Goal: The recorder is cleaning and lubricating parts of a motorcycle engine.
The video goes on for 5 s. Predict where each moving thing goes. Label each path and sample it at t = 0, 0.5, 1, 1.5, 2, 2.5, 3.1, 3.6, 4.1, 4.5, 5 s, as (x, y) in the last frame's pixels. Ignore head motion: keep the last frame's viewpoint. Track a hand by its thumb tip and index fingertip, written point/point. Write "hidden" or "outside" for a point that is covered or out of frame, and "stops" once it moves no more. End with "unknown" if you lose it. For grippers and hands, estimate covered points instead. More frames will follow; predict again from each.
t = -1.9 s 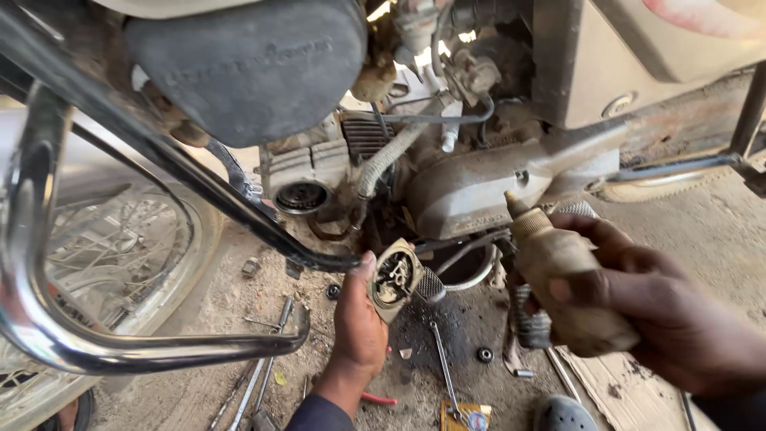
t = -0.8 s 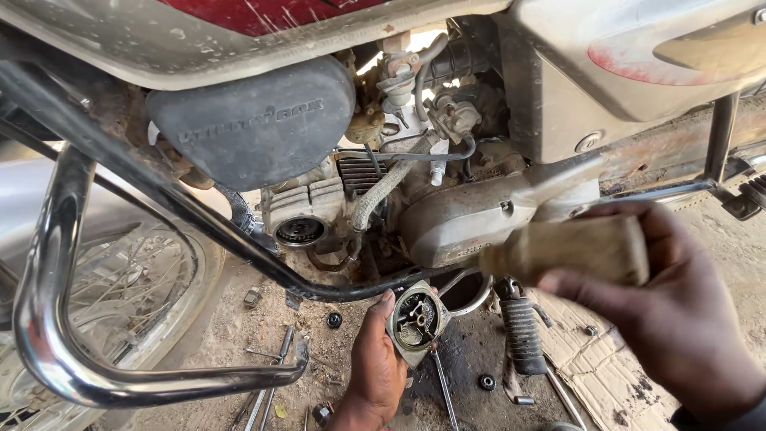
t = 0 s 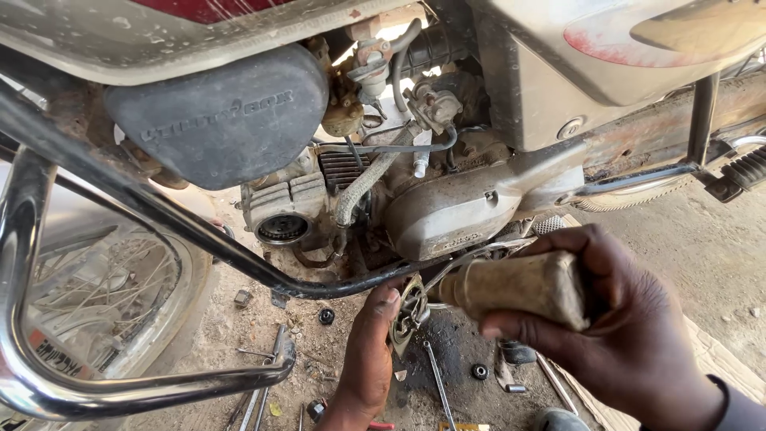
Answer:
beige plastic squeeze bottle: (512, 290) (558, 236) (521, 281) (513, 288) (507, 288) (511, 286) (540, 259) outside outside outside (515, 423)
finned metal engine cover: (407, 314) (403, 308) (406, 304) (407, 308) (407, 307) (410, 292) (417, 294) (386, 278) (372, 275) (366, 277) (338, 280)
left hand: (388, 295)/(415, 278) (385, 299)/(406, 270) (388, 302)/(410, 266) (384, 303)/(414, 265) (388, 299)/(414, 265) (397, 295)/(409, 260) (432, 315)/(417, 257) (401, 282)/(363, 230) (390, 274)/(354, 241) (386, 272)/(358, 247) (364, 267)/(363, 294)
right hand: (501, 326)/(529, 256) (558, 256)/(576, 212) (508, 322)/(535, 248) (501, 339)/(520, 260) (493, 338)/(511, 264) (498, 328)/(520, 259) (593, 214)/(540, 238) outside/(462, 428) (512, 416)/(517, 389) (506, 417)/(517, 405) outside

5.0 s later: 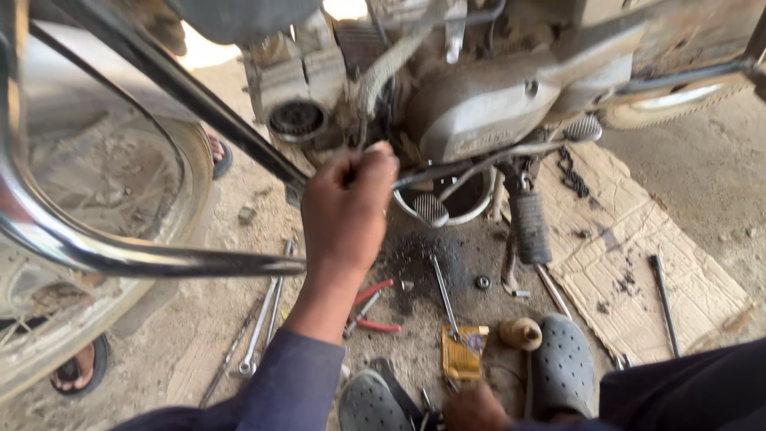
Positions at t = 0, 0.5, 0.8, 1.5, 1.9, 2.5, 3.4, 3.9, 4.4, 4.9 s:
finned metal engine cover: (354, 171) (375, 182) (396, 203) (391, 211) (421, 223) (436, 251) (439, 234) (428, 247) (426, 236) (438, 238)
black rag with white stripes: (431, 421) (490, 361) (601, 251) (680, 241) (666, 203) hidden (708, 144) (571, 156) (692, 186) hidden
left hand: (385, 156)/(381, 189) (338, 128)/(380, 145) (345, 142)/(418, 162) (331, 150)/(411, 174) (361, 153)/(443, 182) (409, 193)/(468, 222) (375, 179)/(382, 190) (371, 191)/(379, 207) (367, 186)/(407, 202) (375, 208)/(443, 226)
right hand: outside/(449, 428) (565, 370)/(562, 358) (608, 223)/(574, 225) (585, 274)/(550, 269) (615, 141)/(586, 156) (517, 273)/(462, 254) (558, 244)/(540, 178) (496, 270)/(451, 238) (486, 273)/(449, 236) (489, 304)/(451, 264)

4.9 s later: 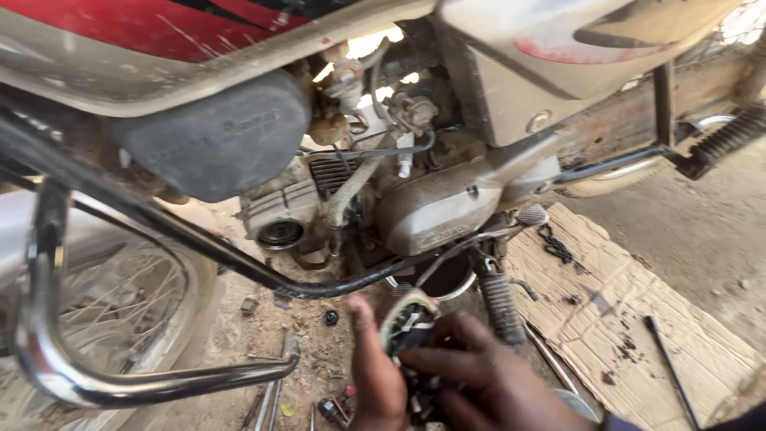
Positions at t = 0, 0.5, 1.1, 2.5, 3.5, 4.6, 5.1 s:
finned metal engine cover: (409, 329) (399, 329) (387, 329) (422, 395) (417, 369) (391, 360) (402, 356)
black rag with white stripes: (431, 371) (417, 401) (519, 318) (440, 310) (509, 277) (458, 286) (450, 311)
left hand: (350, 310)/(416, 316) (342, 304)/(406, 296) (335, 302)/(384, 291) (347, 303)/(388, 308) (359, 296)/(423, 309) (346, 308)/(382, 317) (340, 299)/(385, 314)
right hand: (445, 394)/(408, 361) (436, 397)/(395, 371) (469, 343)/(436, 326) (454, 366)/(413, 342) (509, 302)/(496, 237) (474, 350)/(424, 326) (458, 362)/(421, 318)

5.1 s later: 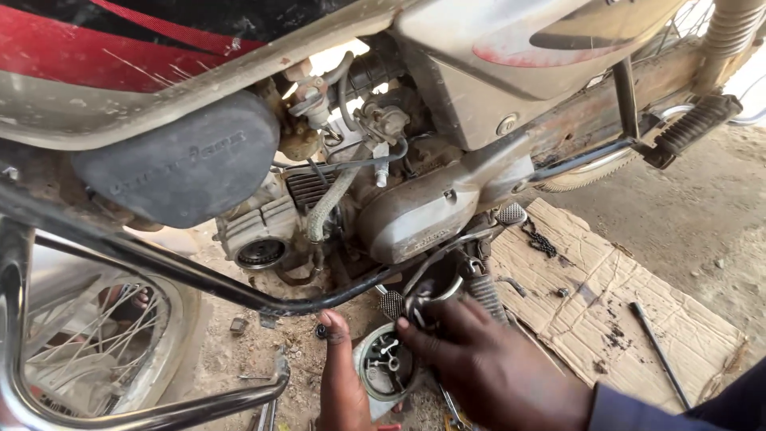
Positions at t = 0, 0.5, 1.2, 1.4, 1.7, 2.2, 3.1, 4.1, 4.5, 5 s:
finned metal engine cover: (389, 366) (371, 351) (396, 350) (406, 344) (365, 351) (374, 376) (373, 408) (372, 406) (367, 402) (364, 416)
black rag with white stripes: (431, 317) (438, 347) (449, 388) (421, 395) (508, 365) (527, 291) (475, 269) (397, 352) (398, 343) (447, 280)
left hand: (322, 315)/(371, 324) (303, 309)/(385, 314) (338, 319)/(387, 312) (356, 323)/(400, 314) (306, 323)/(364, 305) (325, 325)/(368, 297) (321, 359)/(388, 310) (327, 353)/(391, 321) (324, 347)/(396, 324) (339, 356)/(405, 324)

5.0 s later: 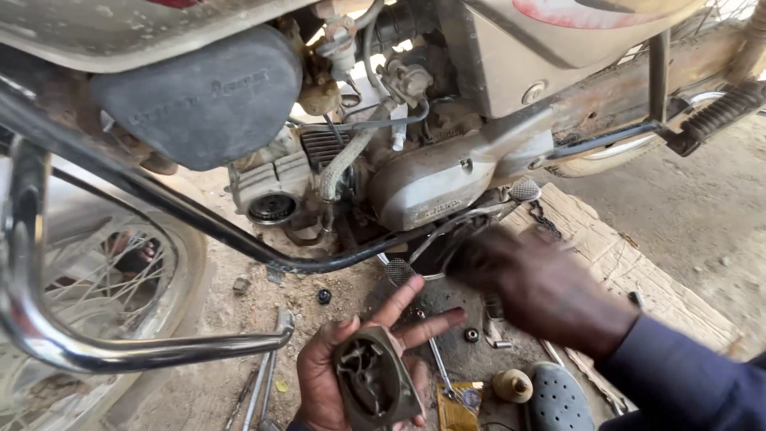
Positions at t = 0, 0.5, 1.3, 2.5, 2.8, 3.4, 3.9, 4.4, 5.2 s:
finned metal engine cover: (373, 377) (358, 358) (343, 320) (371, 305) (400, 307) (416, 264) (323, 234) (293, 223) (286, 222)
black rag with white stripes: (469, 251) (523, 208) (632, 181) (465, 308) stops
left hand: (354, 317)/(419, 294) (331, 302)/(402, 285) (299, 289)/(353, 264) (324, 295)/(362, 275) (350, 301)/(388, 298) (411, 356)/(373, 367) (354, 280)/(347, 265) (329, 259)/(312, 223) (319, 262)/(294, 220)
right hand: (492, 301)/(425, 281) (534, 224)/(502, 209) (615, 168)/(622, 173) (416, 364)/(411, 318) (429, 329)/(426, 297) (429, 267)/(438, 254) (346, 227)/(344, 206) (312, 215)/(308, 194) (305, 211)/(304, 193)

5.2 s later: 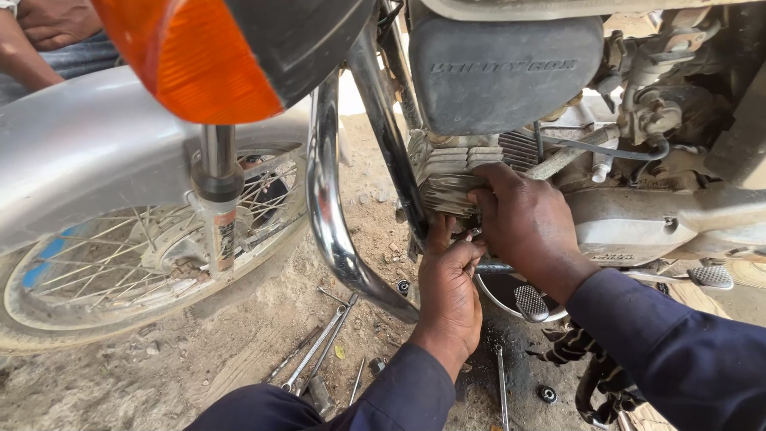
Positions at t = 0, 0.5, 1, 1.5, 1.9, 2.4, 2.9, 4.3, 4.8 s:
finned metal engine cover: (452, 194) (451, 193) (450, 191) (446, 190) (445, 190) (445, 189) (445, 191) (461, 191) (473, 198)
left hand: (477, 246)/(457, 196) (475, 246)/(445, 193) (473, 243)/(447, 194) (473, 247)/(445, 200) (469, 241)/(440, 197) (470, 244)/(441, 192) (481, 262)/(437, 205) (500, 253)/(499, 253) (502, 259)/(471, 226)
right hand: (475, 192)/(478, 174) (475, 190)/(486, 177) (476, 192)/(490, 186) (472, 194)/(481, 179) (472, 194)/(483, 182) (470, 216)/(463, 166) (482, 205)/(451, 159) unknown

